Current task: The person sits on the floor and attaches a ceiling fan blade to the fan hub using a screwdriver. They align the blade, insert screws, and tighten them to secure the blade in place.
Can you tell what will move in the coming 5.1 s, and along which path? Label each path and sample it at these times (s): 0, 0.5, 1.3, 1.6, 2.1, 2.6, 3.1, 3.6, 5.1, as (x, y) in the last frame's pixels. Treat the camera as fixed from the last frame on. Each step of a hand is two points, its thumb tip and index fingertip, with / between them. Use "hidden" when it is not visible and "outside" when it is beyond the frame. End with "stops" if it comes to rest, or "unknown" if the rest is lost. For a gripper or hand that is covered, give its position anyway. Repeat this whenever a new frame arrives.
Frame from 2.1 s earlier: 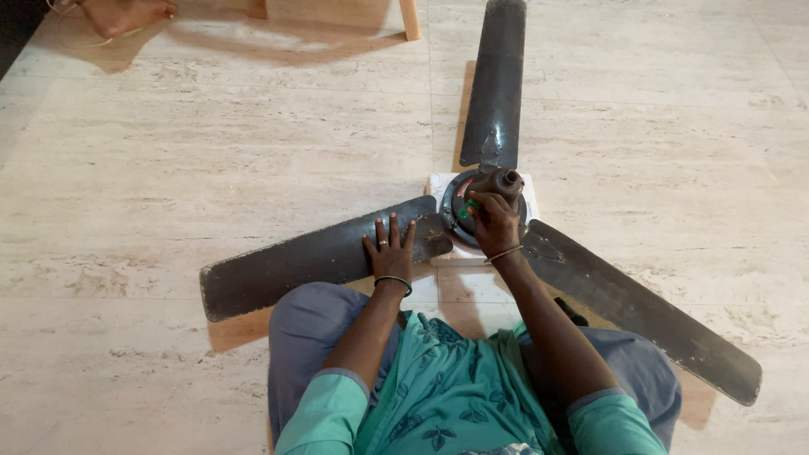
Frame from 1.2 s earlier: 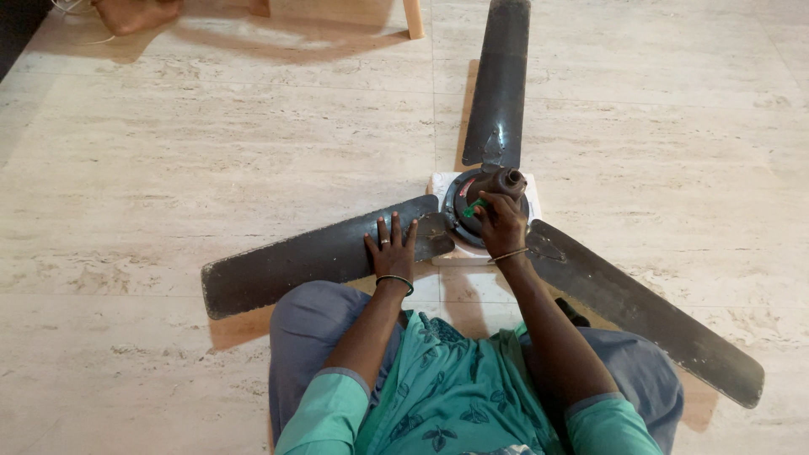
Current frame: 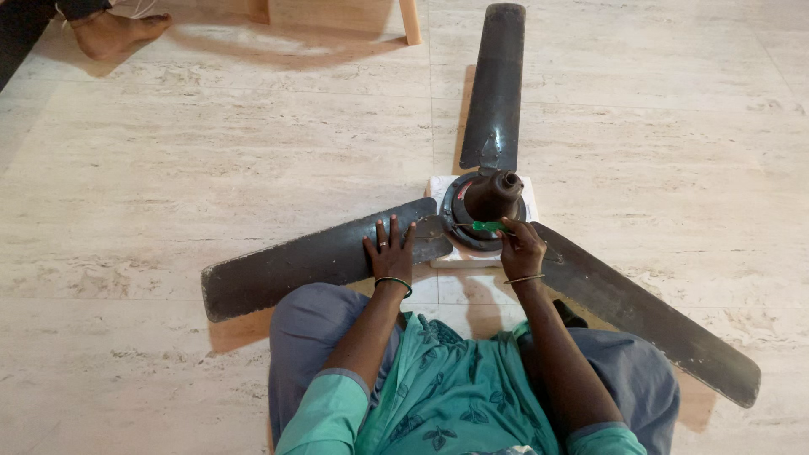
green-handled screwdriver: (482, 226) (485, 232) (460, 214) (464, 211) (463, 214) (463, 213) (460, 218) stops
right hand: (498, 230)/(504, 218) (502, 237)/(509, 228) (464, 210)/(459, 200) (457, 204)/(472, 198) (469, 212)/(465, 192) (465, 211)/(466, 196) (460, 205)/(464, 201) stops

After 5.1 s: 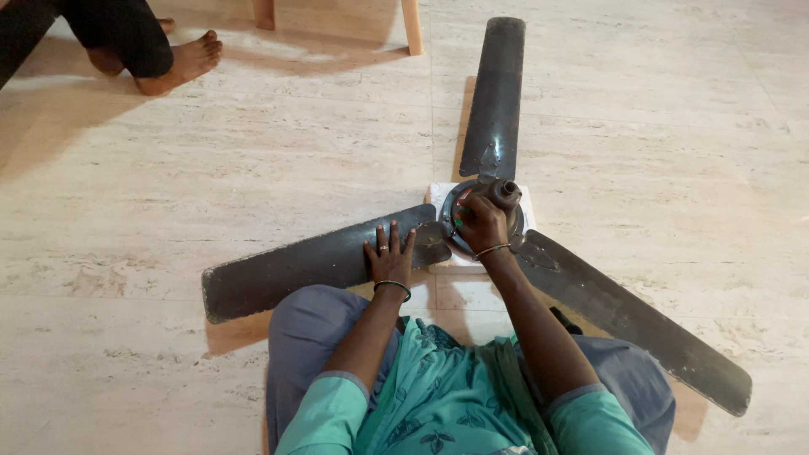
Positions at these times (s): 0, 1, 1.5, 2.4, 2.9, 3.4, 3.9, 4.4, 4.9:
green-handled screwdriver: (459, 221) (519, 257) (525, 255) (512, 293) (510, 263) (479, 225) (470, 222) stops
left hand: (401, 265)/(413, 227) (400, 269)/(413, 231) (419, 278)/(407, 239) (436, 283)/(431, 248) (394, 292)/(397, 219) (388, 286)/(401, 218) stops
right hand: (461, 213)/(462, 205) (534, 255)/(539, 242) (534, 256)/(548, 238) (516, 291)/(521, 273) (515, 267)/(524, 257) (481, 228)/(488, 211) (473, 226)/(468, 212) stops

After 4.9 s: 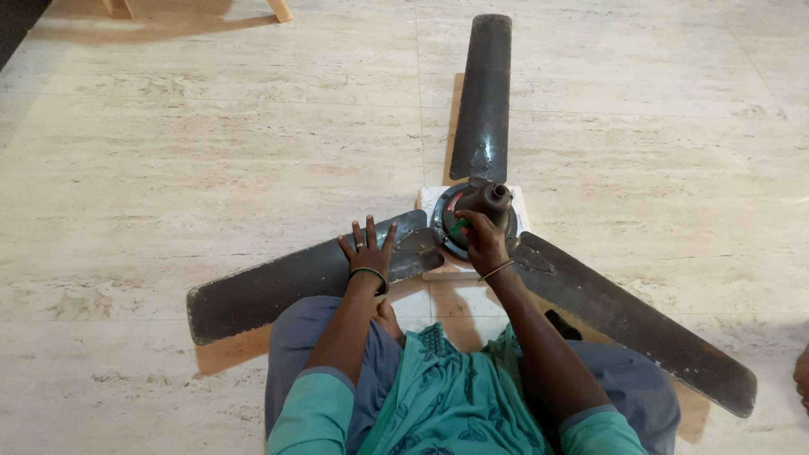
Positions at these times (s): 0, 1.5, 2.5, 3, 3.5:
right hand: (468, 229)/(459, 213) (444, 219)/(439, 204) (472, 225)/(474, 203) (468, 227)/(463, 210) (461, 225)/(458, 204)

